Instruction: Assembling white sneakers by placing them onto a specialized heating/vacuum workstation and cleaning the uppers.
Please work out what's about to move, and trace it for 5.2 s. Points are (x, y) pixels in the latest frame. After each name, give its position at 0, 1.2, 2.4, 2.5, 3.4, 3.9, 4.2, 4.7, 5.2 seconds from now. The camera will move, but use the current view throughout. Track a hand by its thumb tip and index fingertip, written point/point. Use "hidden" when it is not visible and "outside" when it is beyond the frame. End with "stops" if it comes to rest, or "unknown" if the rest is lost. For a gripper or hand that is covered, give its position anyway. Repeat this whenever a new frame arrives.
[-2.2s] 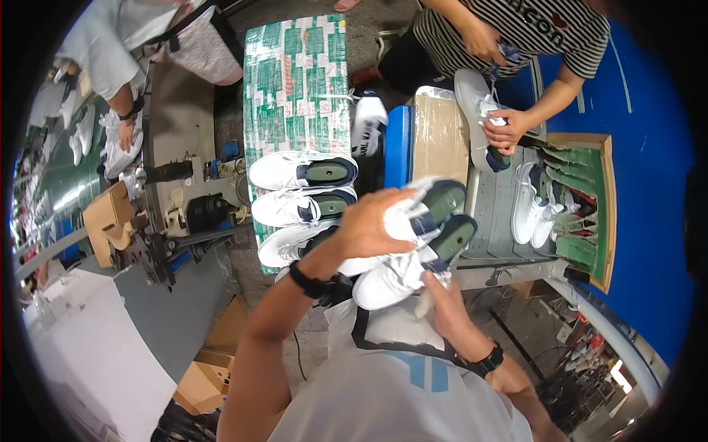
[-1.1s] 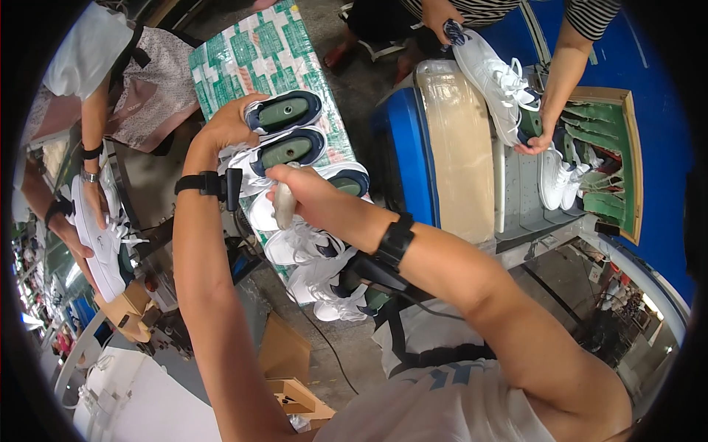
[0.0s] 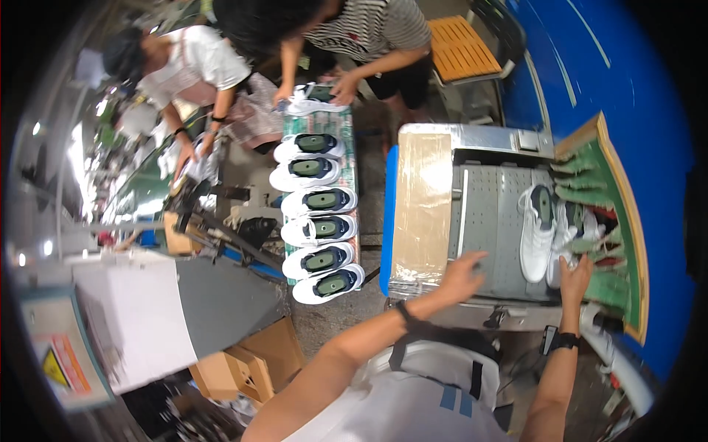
white sneaker with green last: (537, 232) (425, 270) (424, 266) (395, 272) (393, 269) (407, 273) (411, 272) (416, 270) (415, 276)
white sneaker with green last: (568, 243) (543, 247) (460, 286) stops
white sneaker with green last: hidden hidden (635, 246) (603, 231) (580, 227) (581, 227) (595, 234) (583, 243) (583, 243)
small off-white cleaning eraser: hidden hidden hidden hidden (577, 235) (578, 231) (549, 266) (462, 341) (435, 315)
left hand: (483, 278)/(485, 255) (430, 288)/(417, 261) (409, 294)/(388, 265) (398, 297)/(377, 271) (398, 295)/(378, 274) (416, 295)/(391, 264) (421, 292)/(395, 259) (394, 271)/(393, 264) (412, 269)/(417, 250)
right hand: (564, 259)/(583, 252) (541, 256)/(546, 247) (633, 240)/(635, 231) (599, 220)/(608, 218) (568, 229)/(588, 222) (570, 227)/(591, 217) (573, 247)/(590, 235) (465, 328)/(467, 304) (403, 312)/(415, 279)

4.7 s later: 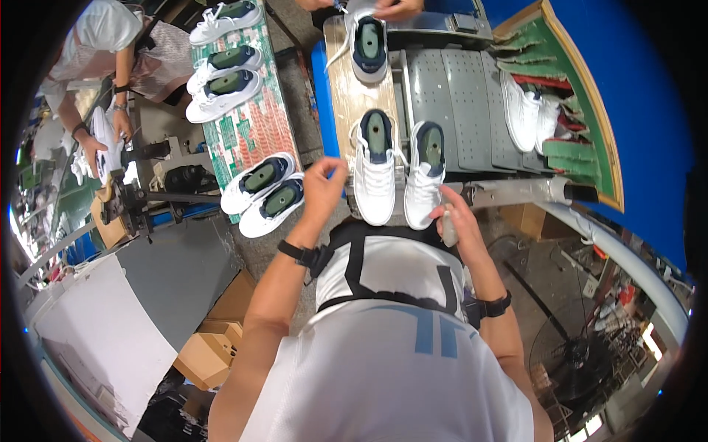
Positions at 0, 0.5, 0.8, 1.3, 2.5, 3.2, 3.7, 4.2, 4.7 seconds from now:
small off-white cleaning eraser: (448, 228) (412, 204) (387, 189) (407, 202) (401, 238) hidden hidden (394, 226) (388, 215)
left hand: (352, 171)/(348, 164) (373, 162)/(374, 142) (381, 157)/(394, 129) (388, 165)/(395, 130) (385, 160)/(395, 131) (387, 158)/(395, 127) stops
right hand: (451, 210)/(441, 189) (374, 210)/(380, 169) (367, 198)/(378, 173) (381, 214)/(397, 186) (395, 239)/(409, 214) (403, 160)/(406, 151) (402, 160)/(408, 153) (385, 227)/(398, 190) (377, 216)/(388, 176)

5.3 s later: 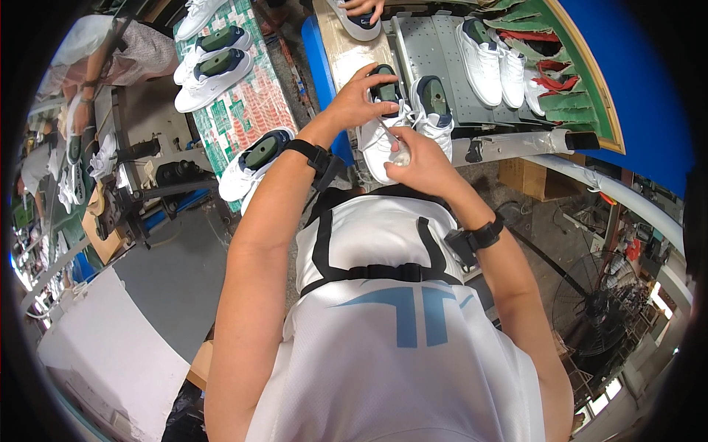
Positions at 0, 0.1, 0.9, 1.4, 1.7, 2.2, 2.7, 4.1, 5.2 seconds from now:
small off-white cleaning eraser: (399, 154) (392, 147) (415, 157) (413, 158) (419, 194) (411, 164) (412, 188) hidden hidden
left hand: (394, 109)/(397, 80) (392, 109)/(395, 80) (396, 109)/(393, 79) (395, 108)/(394, 79) (392, 107)/(391, 79) (393, 106)/(392, 77) (392, 107)/(392, 79) (395, 106)/(395, 78) (303, 200)/(271, 179)
right hand: (388, 165)/(390, 132) (382, 163)/(383, 133) (402, 163)/(410, 127) (402, 164)/(412, 127) (410, 197)/(416, 154) (400, 169)/(409, 132) (401, 190)/(410, 148) (387, 173)/(391, 132) (273, 170)/(252, 146)

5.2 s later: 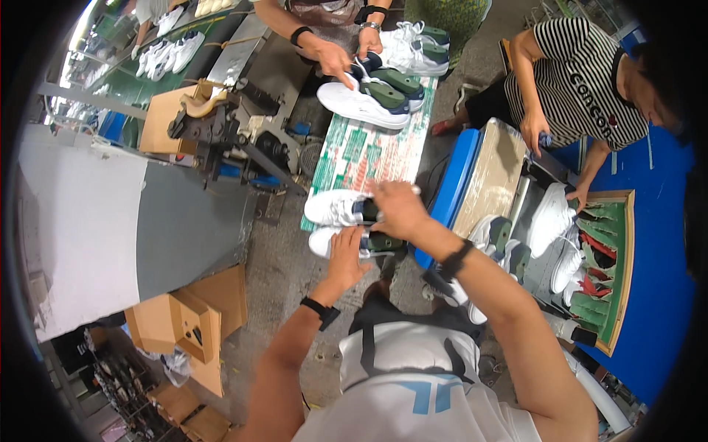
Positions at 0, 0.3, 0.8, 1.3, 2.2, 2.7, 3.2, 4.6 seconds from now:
white sneaker with green last: (352, 208) (352, 205) (354, 158) (386, 60) (402, 76) stops
white sneaker with green last: (354, 242) (352, 239) (361, 191) (379, 95) (390, 106) stops
left hand: (370, 264)/(360, 228) (367, 259)/(363, 229) (371, 203)/(372, 179) (393, 108)/(388, 78) (490, 272)/(494, 264) (483, 282)/(495, 260) (497, 262)/(496, 259) (509, 263)/(527, 237)
right hand: (376, 227)/(376, 195) (367, 224)/(362, 202) (380, 170)/(382, 157) (416, 84)/(415, 62) (492, 307)/(517, 290) (479, 296)/(501, 280) (491, 308)/(508, 293) (492, 314)/(511, 290)

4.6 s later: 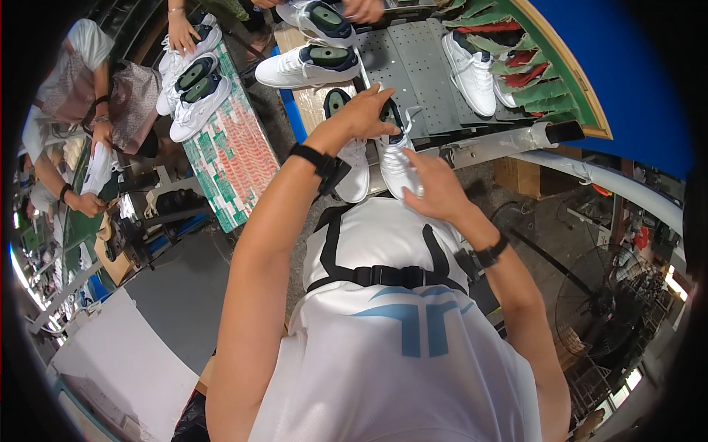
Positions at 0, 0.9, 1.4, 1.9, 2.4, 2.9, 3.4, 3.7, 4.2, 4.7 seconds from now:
small off-white cleaning eraser: (414, 186) (396, 211) (445, 183) (438, 196) (431, 209) (437, 179) hidden hidden hidden (420, 176)
left hand: (390, 123)/(389, 85) (398, 142)/(392, 97) stops
right hand: (408, 183)/(409, 147) (389, 220)/(382, 189) (434, 204)/(428, 174) (423, 203)/(423, 169) (423, 216)/(422, 184) (427, 181)/(435, 162) (417, 159)/(420, 157) (410, 160)/(417, 161) (412, 156)/(418, 155) (413, 180)/(418, 150)

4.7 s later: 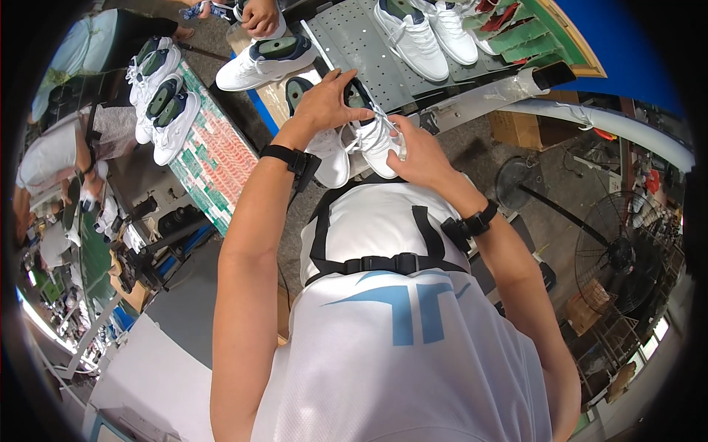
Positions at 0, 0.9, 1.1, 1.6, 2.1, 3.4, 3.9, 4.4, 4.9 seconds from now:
small off-white cleaning eraser: (399, 147) (399, 179) (400, 178) (400, 175) hidden (396, 161) (405, 161) hidden hidden
left hand: (370, 118)/(352, 71) (372, 117)/(354, 73) (373, 116)/(356, 74) (364, 117)/(350, 74) (384, 118)/(371, 80) (369, 120)/(358, 76) stops
right hand: (392, 152)/(393, 120) (393, 173)/(385, 138) (389, 169)/(380, 138) (392, 181)/(380, 151) (414, 174)/(398, 144) (397, 166)/(392, 133) (399, 170)/(396, 138) (404, 178)/(400, 145) (401, 177)/(395, 143)

